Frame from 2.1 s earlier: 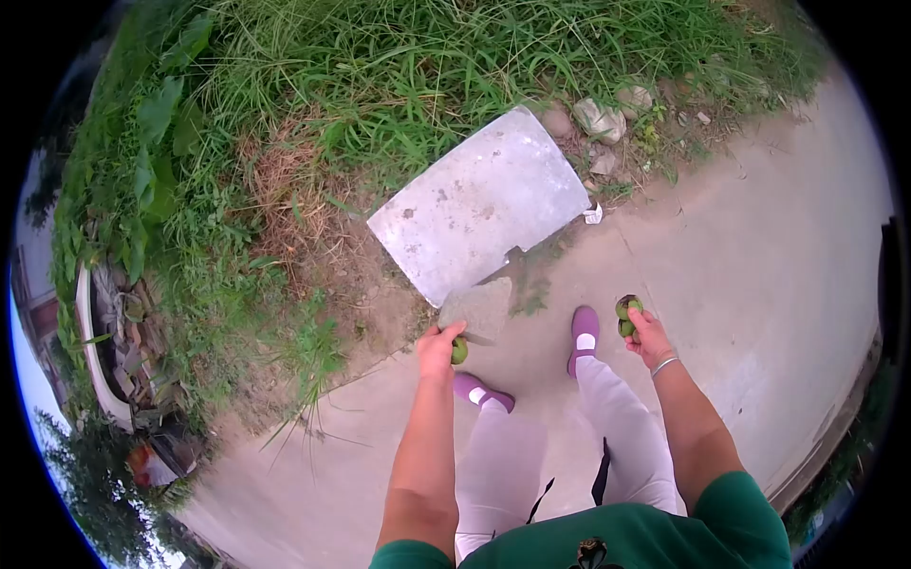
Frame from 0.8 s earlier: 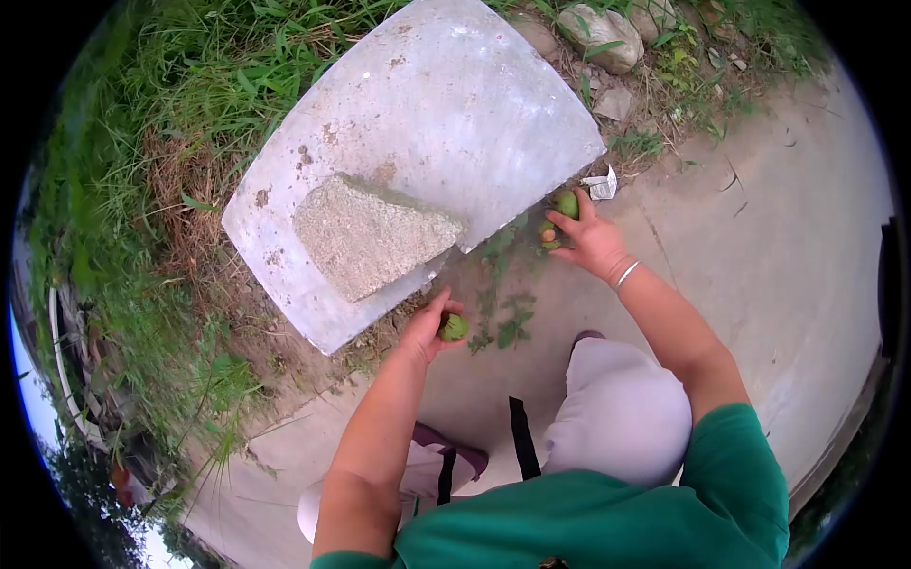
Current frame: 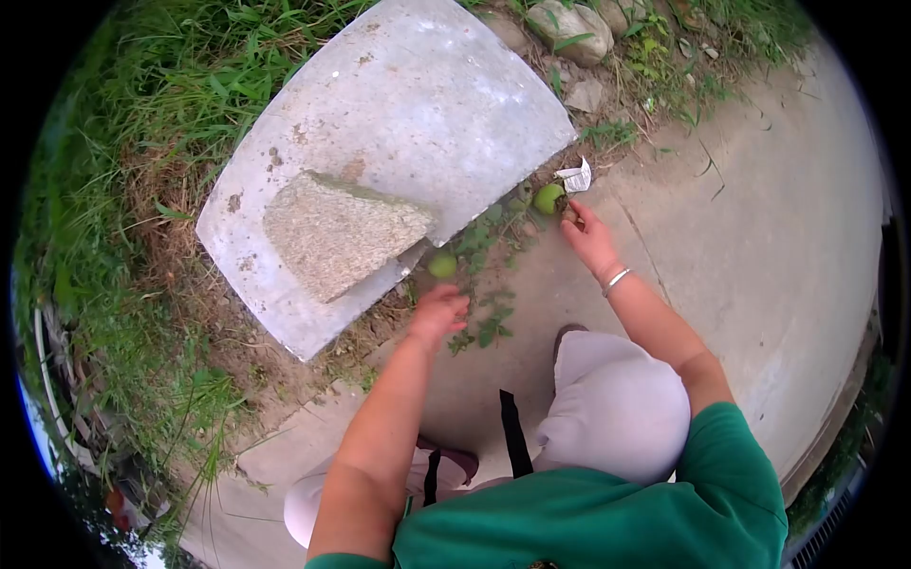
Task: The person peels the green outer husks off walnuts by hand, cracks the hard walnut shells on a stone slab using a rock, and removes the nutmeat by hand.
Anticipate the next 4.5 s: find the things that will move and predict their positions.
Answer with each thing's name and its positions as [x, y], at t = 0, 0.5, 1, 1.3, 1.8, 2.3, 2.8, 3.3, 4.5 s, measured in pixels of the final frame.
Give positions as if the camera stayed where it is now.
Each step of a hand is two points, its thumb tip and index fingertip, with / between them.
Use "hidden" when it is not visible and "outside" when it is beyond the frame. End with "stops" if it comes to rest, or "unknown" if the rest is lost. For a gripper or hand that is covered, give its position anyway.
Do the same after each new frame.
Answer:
walnut with split husk and exposed tan shell: [568, 212] [549, 224] [510, 249] [378, 274] [240, 336] [186, 334] [202, 348] [220, 323] [221, 344]
left hand: [466, 298]/[458, 289] [479, 309]/[470, 298] [513, 280]/[488, 226] [394, 313]/[347, 235] [241, 370]/[234, 310] [208, 360]/[169, 310] [202, 380]/[193, 346] [222, 345]/[214, 325] [205, 370]/[209, 336]
right hand: [561, 219]/[570, 201] [515, 214]/[527, 179] [529, 281]/[518, 218] [400, 303]/[366, 232] [231, 323]/[241, 304] [158, 332]/[189, 296] [206, 341]/[203, 312] [221, 317]/[221, 292] [231, 348]/[220, 305]

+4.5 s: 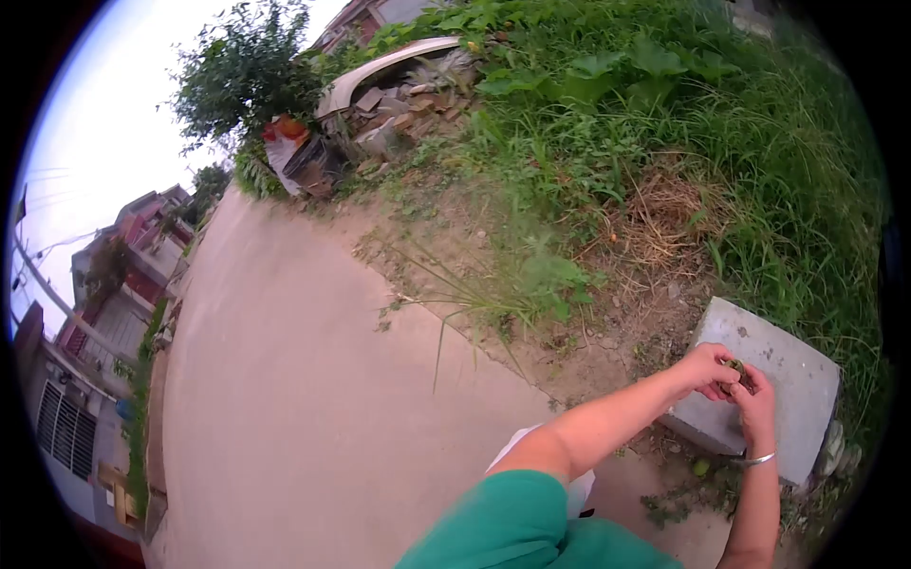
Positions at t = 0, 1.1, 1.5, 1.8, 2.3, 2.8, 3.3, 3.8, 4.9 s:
walnut with split husk and exposed tan shell: [732, 376] [731, 381] [734, 385] [733, 376] [734, 378] [717, 360] [710, 361] [717, 364] [723, 358]
strip of green walnut husk: hidden hidden [742, 396] [752, 401] [746, 407] [740, 400] [732, 393] [725, 386] [796, 347]
left hand: [735, 375]/[735, 366] [728, 400]/[734, 369] [734, 401]/[740, 378] [733, 394]/[742, 370] [728, 397]/[746, 368] [711, 374]/[713, 352] [705, 379]/[706, 357] [716, 382]/[726, 350] [722, 372]/[729, 340]
right hand: [733, 384]/[737, 364] [740, 389]/[741, 372] [743, 385]/[739, 379] [755, 374]/[746, 374] [748, 384]/[741, 378] [731, 359]/[723, 354] [715, 361]/[708, 357] [726, 364]/[722, 356] [819, 309]/[821, 300]

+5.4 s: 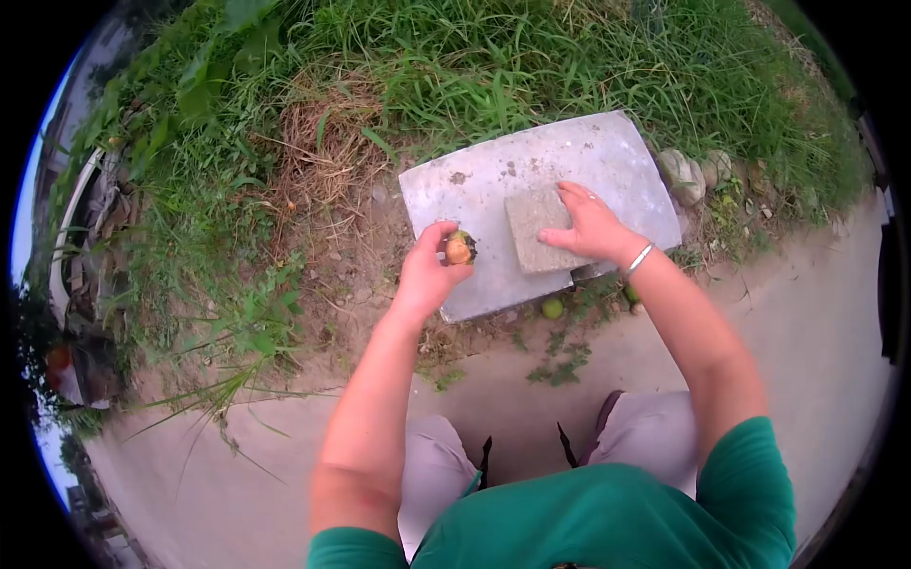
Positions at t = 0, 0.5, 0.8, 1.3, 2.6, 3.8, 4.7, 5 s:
grey angular rock: [545, 232] [521, 240] [527, 207] [561, 206] [498, 170] [540, 176] [501, 187] [545, 167]
walnut with split husk and exposed tan shell: [458, 248] [469, 245] [471, 226] [492, 202] [485, 216] [487, 217] [478, 228] [486, 226]
left hand: [469, 267]/[454, 227] [469, 261]/[466, 225] [485, 239]/[466, 212] [499, 221]/[477, 195] [483, 230]/[465, 212] [495, 234]/[467, 201] [495, 231]/[452, 193] [492, 241]/[464, 202]
right hand: [548, 233]/[562, 179] [557, 262]/[570, 198] [562, 239]/[583, 169] [558, 239]/[582, 176] [484, 210]/[500, 141] [530, 221]/[586, 157] [494, 218]/[528, 154] [530, 195]/[583, 140]

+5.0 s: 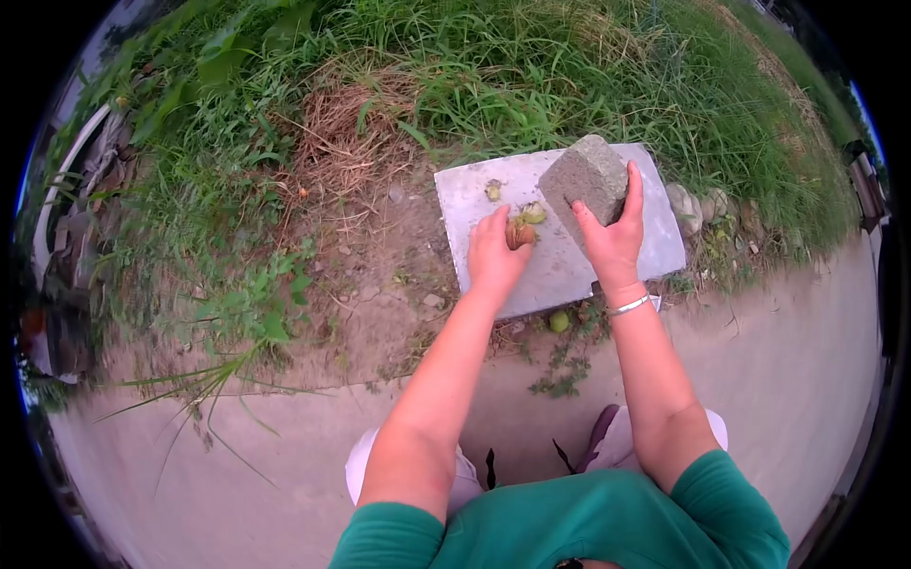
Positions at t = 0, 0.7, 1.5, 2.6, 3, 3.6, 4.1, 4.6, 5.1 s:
grey angular rock: [585, 185] [591, 217] [552, 217] [614, 262] [616, 247] [618, 223] [618, 223] [618, 223] [617, 212]
walnut with split husk and exposed tan shell: [521, 233] [527, 238] [513, 239] [507, 231] [509, 234] [511, 239] [473, 249] [533, 258] [533, 258]
left hand: [525, 248]/[503, 207] [525, 245]/[527, 222] [514, 253]/[506, 237] [513, 248]/[505, 224] [532, 246]/[521, 225] [521, 259]/[501, 229] [469, 255]/[476, 226] [477, 242]/[477, 236] [495, 252]/[489, 250]
right hand: [578, 207]/[631, 165] [584, 236]/[632, 196] [551, 250]/[588, 196] [607, 217]/[657, 185] [611, 235]/[650, 197] [545, 246]/[532, 230] [520, 237]/[516, 226] [555, 243]/[558, 236] [612, 230]/[651, 183]

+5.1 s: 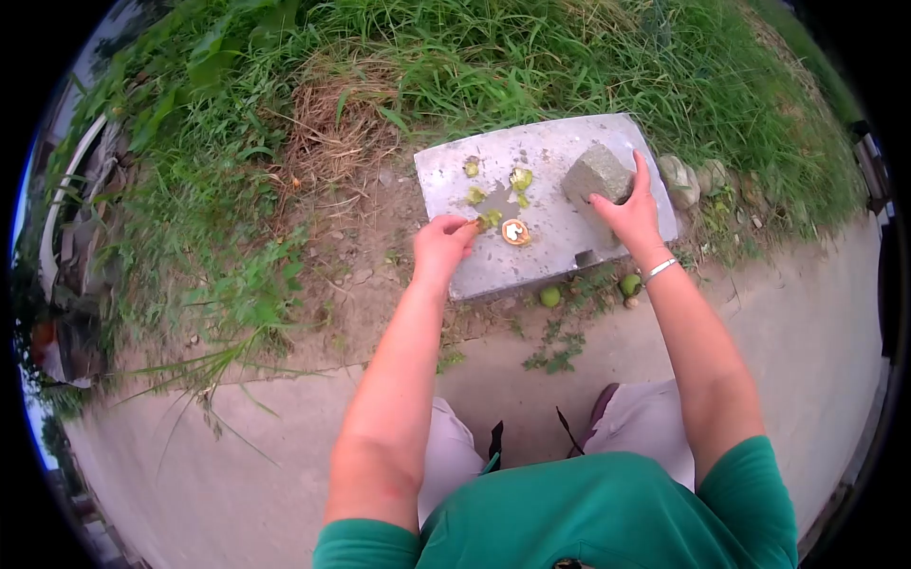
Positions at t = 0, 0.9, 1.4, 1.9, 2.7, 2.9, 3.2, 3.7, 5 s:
grey angular rock: [598, 182] [487, 182] [482, 183] [504, 170] [570, 213] [567, 205] [549, 221] [539, 216] [583, 175]
left hand: [473, 228]/[469, 226] [471, 232]/[462, 224] [474, 232]/[463, 228] [475, 233]/[464, 228] [507, 245]/[502, 236] [509, 243]/[501, 236] [510, 246]/[500, 239] stops
right hand: [592, 200]/[631, 150] [483, 208]/[517, 161] [476, 211]/[511, 159] [495, 199]/[536, 148] [561, 233]/[604, 198] [558, 226]/[604, 189] [544, 237]/[588, 200] [533, 240]/[575, 195] [575, 196]/[619, 164]

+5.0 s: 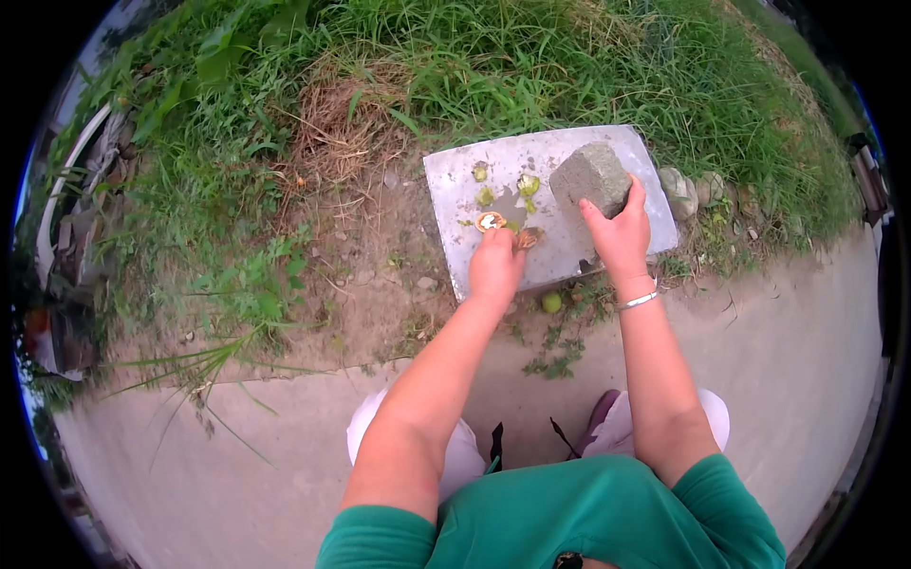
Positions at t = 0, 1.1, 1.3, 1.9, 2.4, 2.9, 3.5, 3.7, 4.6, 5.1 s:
grey angular rock: [591, 182] [651, 173] [653, 173] [653, 175] [693, 168] [644, 148] [649, 132] [634, 146] hidden hidden
round green walnut: [551, 302] [551, 302] [564, 294] [629, 259] [613, 184] [605, 187] [609, 185] [602, 187] [637, 195] hidden
left hand: [520, 255]/[512, 247] [562, 325]/[566, 314] [553, 319]/[564, 302] [639, 259]/[633, 239] [620, 197]/[607, 171] [614, 199]/[595, 182] [614, 201]/[594, 184] [614, 200]/[593, 183] [628, 195]/[632, 180] [634, 236]/[637, 229]
right hand: [583, 202]/[625, 172] [647, 195]/[673, 162] [645, 198]/[679, 162] [648, 185]/[674, 168] [687, 182]/[716, 167] [640, 167]/[671, 140] [640, 156]/[673, 124] [631, 165]/[661, 132] [658, 211]/[650, 175] [642, 260]/[644, 240]

